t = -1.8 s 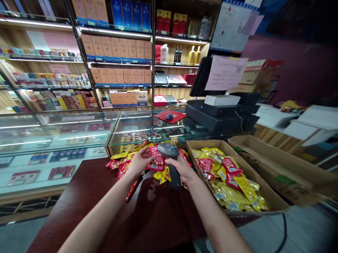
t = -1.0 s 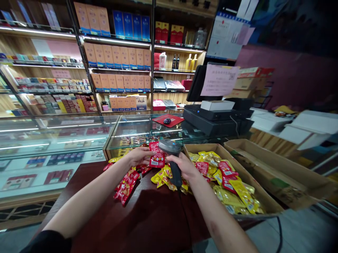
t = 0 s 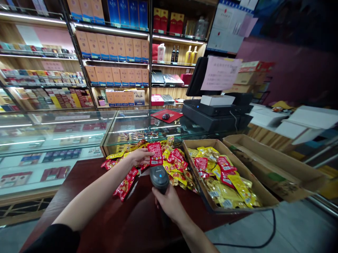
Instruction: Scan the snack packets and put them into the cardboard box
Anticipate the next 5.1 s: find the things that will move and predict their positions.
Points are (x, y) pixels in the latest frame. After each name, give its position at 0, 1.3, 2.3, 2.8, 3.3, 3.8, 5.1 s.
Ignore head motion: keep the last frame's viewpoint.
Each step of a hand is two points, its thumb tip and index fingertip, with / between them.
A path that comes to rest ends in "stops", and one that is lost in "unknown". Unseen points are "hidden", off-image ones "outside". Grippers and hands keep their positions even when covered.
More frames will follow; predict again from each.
dark gray barcode scanner: (161, 187) (202, 156) (182, 168) (172, 174) (162, 178) (170, 169) (170, 160)
red snack packet: (155, 154) (179, 153) (197, 152) stops
yellow snack packet: hidden hidden hidden (159, 172) (148, 172) (157, 164) (154, 153)
left hand: (156, 154)/(153, 153) (184, 148)/(181, 149) (165, 149)/(163, 149) (162, 173)/(161, 167) (149, 177)/(147, 168) (158, 165)/(156, 157) (157, 154)/(155, 153)
right hand: (152, 187)/(153, 185) (195, 151)/(197, 151) unknown

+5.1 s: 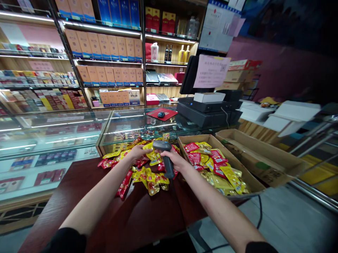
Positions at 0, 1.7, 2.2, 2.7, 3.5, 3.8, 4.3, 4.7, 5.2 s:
dark gray barcode scanner: (165, 155) (165, 189) (183, 174) (234, 176) (189, 170) (175, 177) (175, 165) (166, 157) (164, 157)
yellow snack packet: (151, 150) (153, 150) (159, 153) (207, 164) (212, 169) stops
yellow snack packet: hidden hidden hidden hidden hidden (152, 178) (156, 165) (154, 158) (152, 158)
left hand: (154, 151)/(151, 150) (152, 151)/(150, 149) (159, 154)/(156, 152) (212, 163)/(207, 161) (162, 165)/(163, 159) (156, 183)/(161, 171) (153, 162)/(155, 163) (153, 156)/(150, 156) (152, 158)/(148, 158)
right hand: (162, 154)/(159, 151) (154, 187)/(158, 193) (174, 171)/(175, 164) (225, 170)/(221, 165) (182, 168)/(179, 163) (168, 176)/(167, 171) (169, 161)/(168, 159) (160, 155)/(158, 152) (158, 155)/(155, 152)

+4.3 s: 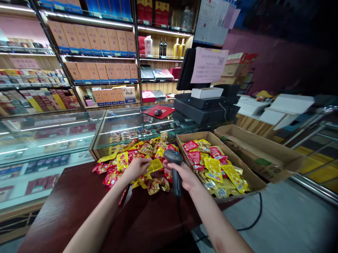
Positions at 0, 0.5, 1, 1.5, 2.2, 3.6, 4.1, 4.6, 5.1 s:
dark gray barcode scanner: (175, 167) (165, 160) (162, 160) (164, 174) (159, 188) (265, 171) (212, 166) (167, 179) (170, 179)
yellow snack packet: (154, 166) (152, 159) (150, 160) (147, 153) (148, 148) (221, 160) (225, 169) stops
gold foil snack packet: (154, 187) (154, 187) (154, 187) (154, 187) (154, 187) (154, 187) (154, 187) (157, 183) (160, 180)
left hand: (151, 165)/(153, 166) (151, 159)/(148, 159) (149, 161)/(146, 161) (149, 153)/(145, 153) (149, 150)/(146, 147) (226, 153)/(221, 151) (180, 156)/(179, 153) unknown
right hand: (168, 164)/(167, 161) (158, 158)/(156, 154) (156, 159)/(153, 155) (153, 175)/(154, 173) (148, 187)/(151, 187) (252, 162)/(248, 158) (203, 163)/(200, 156) (161, 182)/(159, 173) (165, 182)/(162, 173)

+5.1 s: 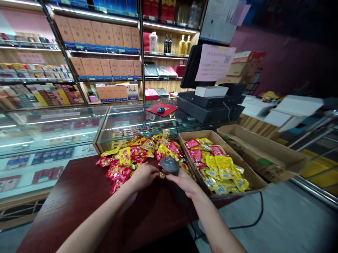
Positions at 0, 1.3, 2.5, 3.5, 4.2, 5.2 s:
dark gray barcode scanner: (172, 174) (172, 172) (165, 185) (198, 155) (198, 152) (158, 171)
gold foil snack packet: (161, 175) (152, 152) (149, 151) (177, 152) hidden (194, 151)
left hand: (158, 174)/(160, 175) (154, 154)/(153, 152) (152, 153)/(150, 150) (181, 144)/(178, 145) (179, 142)/(177, 142) (139, 171)/(148, 163)
right hand: (166, 176)/(163, 168) (163, 173)/(162, 169) (155, 182)/(159, 188) (190, 151)/(188, 147) (190, 149)/(189, 146) (151, 169)/(150, 167)

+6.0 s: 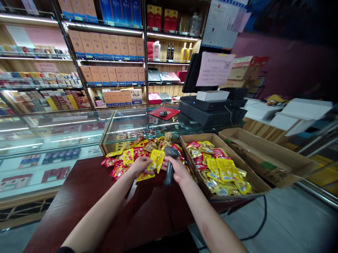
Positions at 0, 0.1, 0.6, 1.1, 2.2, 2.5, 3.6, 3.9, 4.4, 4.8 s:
dark gray barcode scanner: (170, 162) (170, 161) (170, 160) (166, 181) (167, 179) (172, 164) (211, 157) (171, 163) (159, 173) (162, 168)
yellow snack packet: (156, 161) (157, 160) (155, 159) (154, 152) (154, 154) (158, 157) (211, 167) (228, 171) stops
yellow snack packet: (145, 176) (145, 176) (145, 176) (145, 176) (145, 176) (145, 176) (145, 176) (145, 176) (146, 171) (148, 165)
left hand: (155, 159)/(152, 163) (156, 159)/(153, 162) (157, 160)/(155, 160) (156, 153)/(152, 153) (156, 155)/(152, 154) (159, 157)/(157, 157) (183, 147)/(182, 146) (155, 157)/(155, 154) (144, 176)/(147, 175) (146, 162)/(147, 167)
right hand: (164, 157)/(165, 155) (163, 156)/(164, 154) (162, 157)/(162, 154) (157, 179)/(160, 184) (158, 178)/(159, 179) (165, 162)/(166, 160) (204, 152)/(202, 150) (164, 160)/(163, 158) (153, 170)/(153, 168) (157, 164)/(156, 162)

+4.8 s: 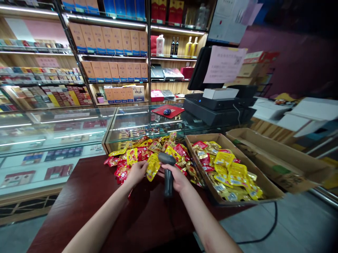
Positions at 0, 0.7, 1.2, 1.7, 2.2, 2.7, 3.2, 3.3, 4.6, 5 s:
dark gray barcode scanner: (168, 170) (170, 165) (170, 180) (168, 186) (169, 185) (199, 164) (237, 159) (229, 158) (171, 162) (180, 165)
yellow snack packet: (153, 167) (155, 162) (155, 150) (157, 153) (157, 152) (175, 149) (213, 149) stops
red snack packet: hidden hidden hidden hidden hidden hidden hidden hidden (154, 158) (158, 149)
left hand: (151, 164)/(152, 168) (156, 163)/(155, 162) (157, 153)/(153, 151) (159, 154)/(155, 154) (158, 154)/(154, 153) (180, 151)/(177, 150) (208, 145)/(204, 144) (198, 148)/(196, 147) (154, 157)/(154, 158) (159, 150)/(156, 152)
right hand: (162, 165)/(161, 163) (163, 163)/(162, 159) (160, 178)/(163, 180) (160, 185)/(162, 189) (161, 184)/(163, 188) (190, 161)/(189, 157) (230, 152)/(227, 151) (221, 153)/(218, 151) (164, 160)/(164, 157) (171, 160)/(172, 161)

